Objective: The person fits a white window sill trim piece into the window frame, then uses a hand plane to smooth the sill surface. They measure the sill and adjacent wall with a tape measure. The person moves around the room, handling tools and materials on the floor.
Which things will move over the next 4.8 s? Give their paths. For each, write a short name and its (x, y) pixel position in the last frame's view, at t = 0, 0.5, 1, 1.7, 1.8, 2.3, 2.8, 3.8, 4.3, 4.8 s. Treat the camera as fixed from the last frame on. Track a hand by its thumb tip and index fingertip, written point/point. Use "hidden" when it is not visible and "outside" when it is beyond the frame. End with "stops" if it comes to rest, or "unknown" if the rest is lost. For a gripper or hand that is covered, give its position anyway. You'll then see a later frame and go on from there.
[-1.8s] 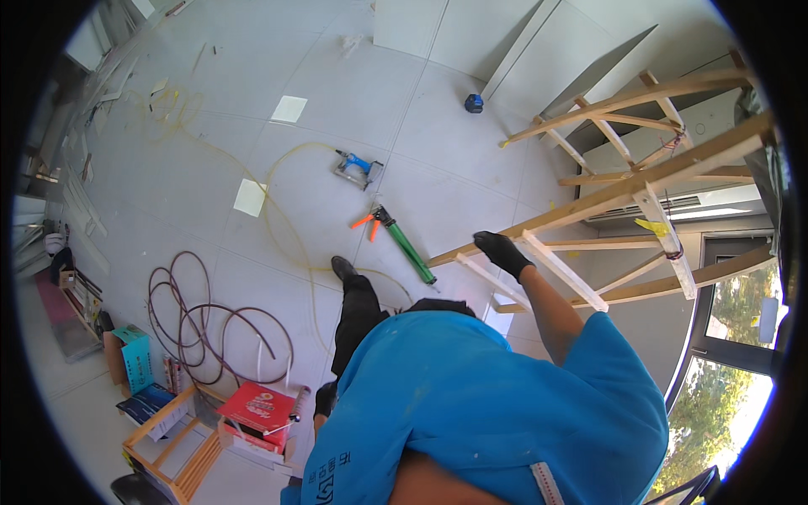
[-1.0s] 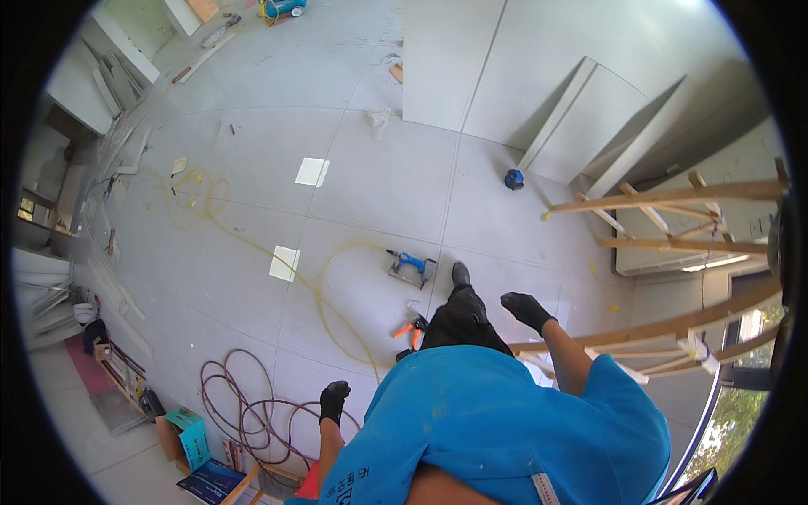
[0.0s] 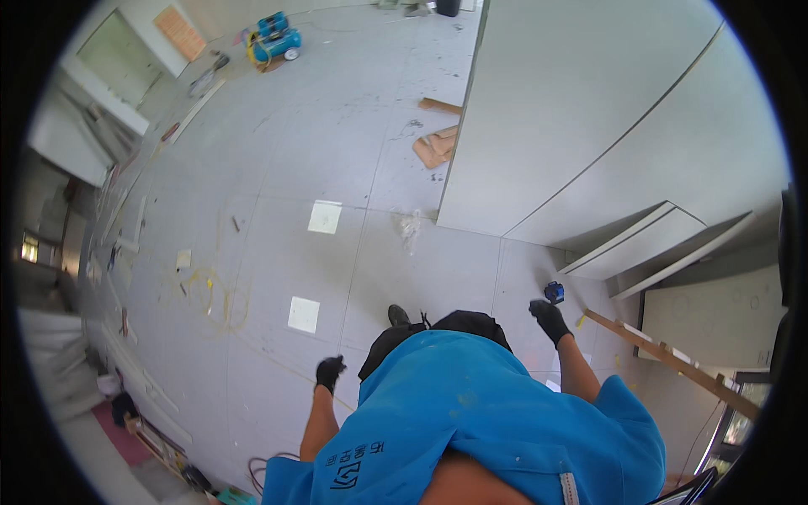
left hand: (342, 359)/(341, 366) (323, 198)/(327, 203) (323, 206)/(324, 211) (329, 68)/(329, 72) (341, 60)/(341, 64) (377, 59)/(374, 63) (440, 22)/(438, 25) (548, 43)/(544, 45) (614, 74)/(610, 75) (673, 104)/(672, 106)
right hand: (530, 313)/(527, 311) (472, 304)/(472, 307) (401, 166)/(402, 169) (419, 133)/(419, 138) (420, 134)/(420, 139) (467, 68)/(466, 72) (481, 78)/(480, 82) (591, 100)/(590, 103) (600, 112)/(597, 113) (660, 156)/(658, 159)

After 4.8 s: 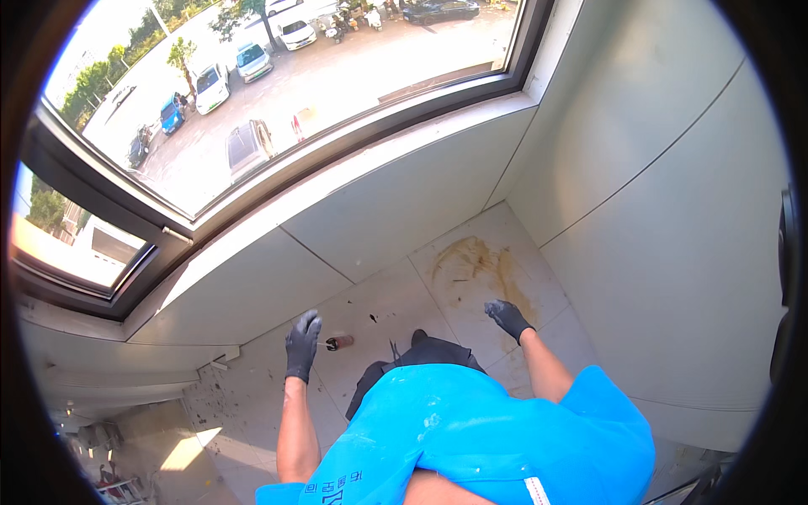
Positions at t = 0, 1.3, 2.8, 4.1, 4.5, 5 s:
left hand: (320, 320)/(316, 312) (473, 178)/(471, 148) (365, 230)/(333, 207) (378, 232)/(351, 204) (333, 254)/(310, 228) (288, 271)/(273, 249)
right hand: (489, 314)/(487, 312) (542, 285)/(539, 288) (521, 240)/(518, 245) (530, 287)/(526, 288) (539, 298)/(536, 301) (506, 319)/(502, 319)

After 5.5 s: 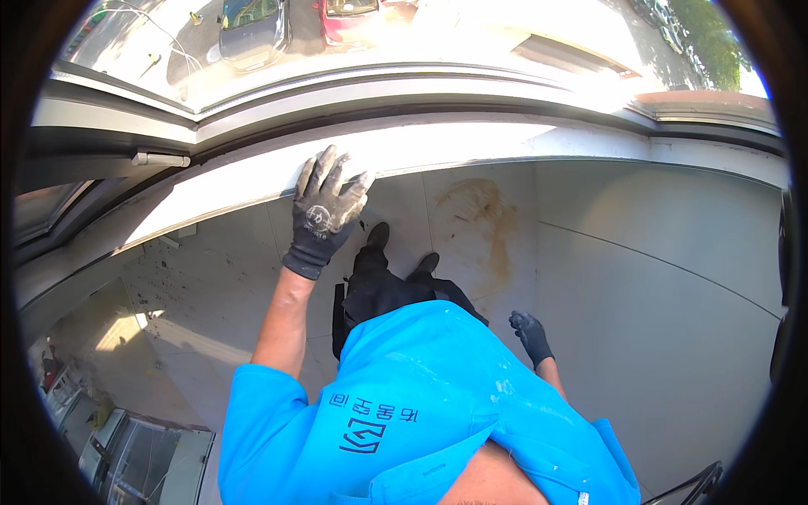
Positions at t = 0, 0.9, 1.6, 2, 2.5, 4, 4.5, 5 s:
left hand: (358, 199)/(369, 173) (468, 209)/(488, 162) (558, 153)/(574, 132) (443, 225)/(443, 211) (509, 336)/(504, 329) (520, 425)/(517, 419) (524, 439)/(521, 436) (517, 440)/(513, 438)
right hand: (517, 317)/(512, 315) (489, 345)/(489, 339) (382, 387)/(378, 381) (394, 389)/(395, 386) (456, 444)/(455, 442) (456, 482)/(455, 481) (453, 479)/(451, 478) (500, 481)/(498, 480)

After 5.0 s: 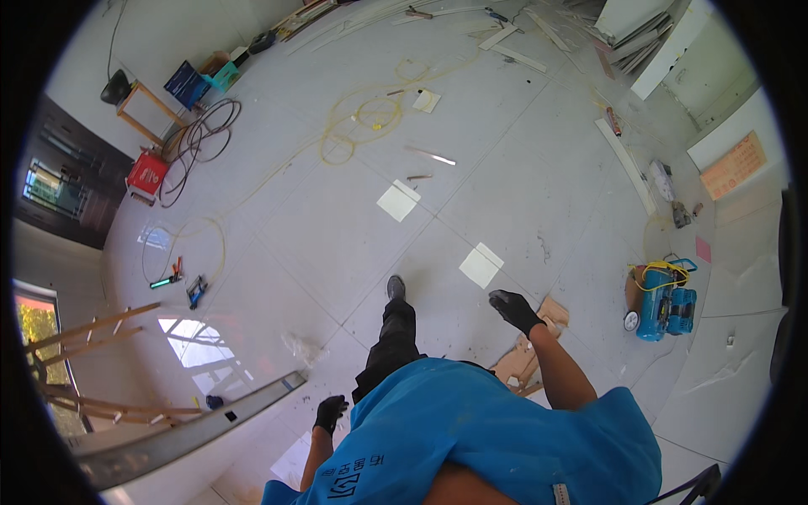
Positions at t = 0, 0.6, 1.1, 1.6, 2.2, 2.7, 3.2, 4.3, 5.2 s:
wooden hand plane: (419, 13) (419, 13) (419, 13) (419, 13) (419, 13) (419, 13) (419, 13) outside (336, 90)
left hand: (340, 392)/(343, 395) (368, 157)/(366, 158) (413, 189)/(415, 200) (391, 14)/(392, 18) (417, 49)/(418, 52) outside (459, 3)/(458, 6) (462, 27)/(463, 31) (473, 88)/(472, 84)
right hand: (495, 303)/(495, 299) (527, 220)/(525, 221) (484, 40)/(482, 44) (541, 93)/(543, 96) (497, 3)/(497, 6) outside (420, 14)/(415, 16) outside (342, 68)/(340, 68)

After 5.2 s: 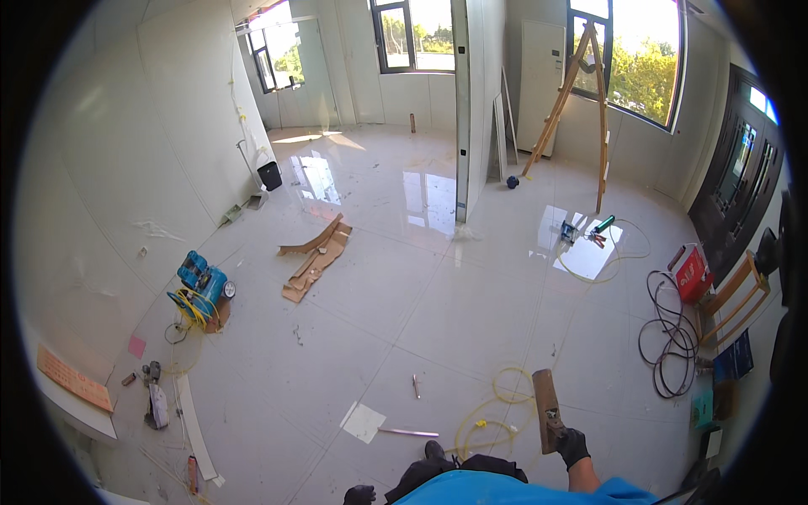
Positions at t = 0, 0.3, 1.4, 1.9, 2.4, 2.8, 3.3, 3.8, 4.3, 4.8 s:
wooden hand plane: (548, 412) (532, 408) (383, 175) (372, 148) (397, 128) (406, 118) (421, 107) (433, 100) (439, 98) (438, 92)
left hand: (374, 484)/(376, 489) (353, 377)/(355, 381) (358, 154)/(356, 147) (370, 157)/(368, 144) (394, 124)/(394, 124) (403, 113)/(401, 113) (417, 103)/(416, 102) (429, 96)/(429, 95) (435, 95)/(436, 95) (437, 89)/(438, 88)
right hand: (556, 437)/(559, 437) (532, 412)/(535, 411) (393, 172)/(394, 177) (381, 137)/(383, 142) (406, 114)/(407, 118) (418, 99)/(419, 101) (426, 102)/(426, 97) (435, 95)/(435, 93) (441, 92)/(441, 91) (440, 86)/(442, 85)

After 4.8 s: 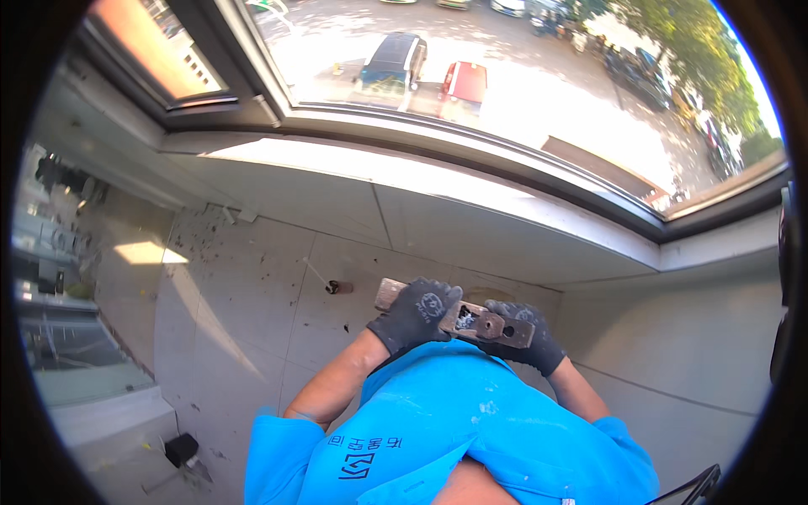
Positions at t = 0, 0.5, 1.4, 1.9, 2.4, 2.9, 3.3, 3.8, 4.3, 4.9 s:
wooden hand plane: (457, 316) (460, 310) (474, 305) (472, 302) (481, 286) (479, 280) (477, 284) (466, 276) (572, 304) (475, 280)
left hand: (456, 332)/(457, 297) (439, 322)/(461, 270) (447, 314)/(456, 281) (450, 319)/(455, 285) (480, 299)/(464, 267) (467, 269)/(459, 264) (462, 267)/(453, 266) (453, 262)/(451, 257) (582, 299)/(569, 294) (477, 260)/(466, 264)
right hand: (484, 344)/(492, 313) (482, 343)/(495, 308) (494, 337)/(505, 300) (498, 333)/(503, 299) (502, 309)/(508, 284) (501, 301)/(502, 274) (496, 302)/(497, 279) (495, 298)/(499, 273) (578, 325)/(583, 302) (492, 300)/(496, 279)

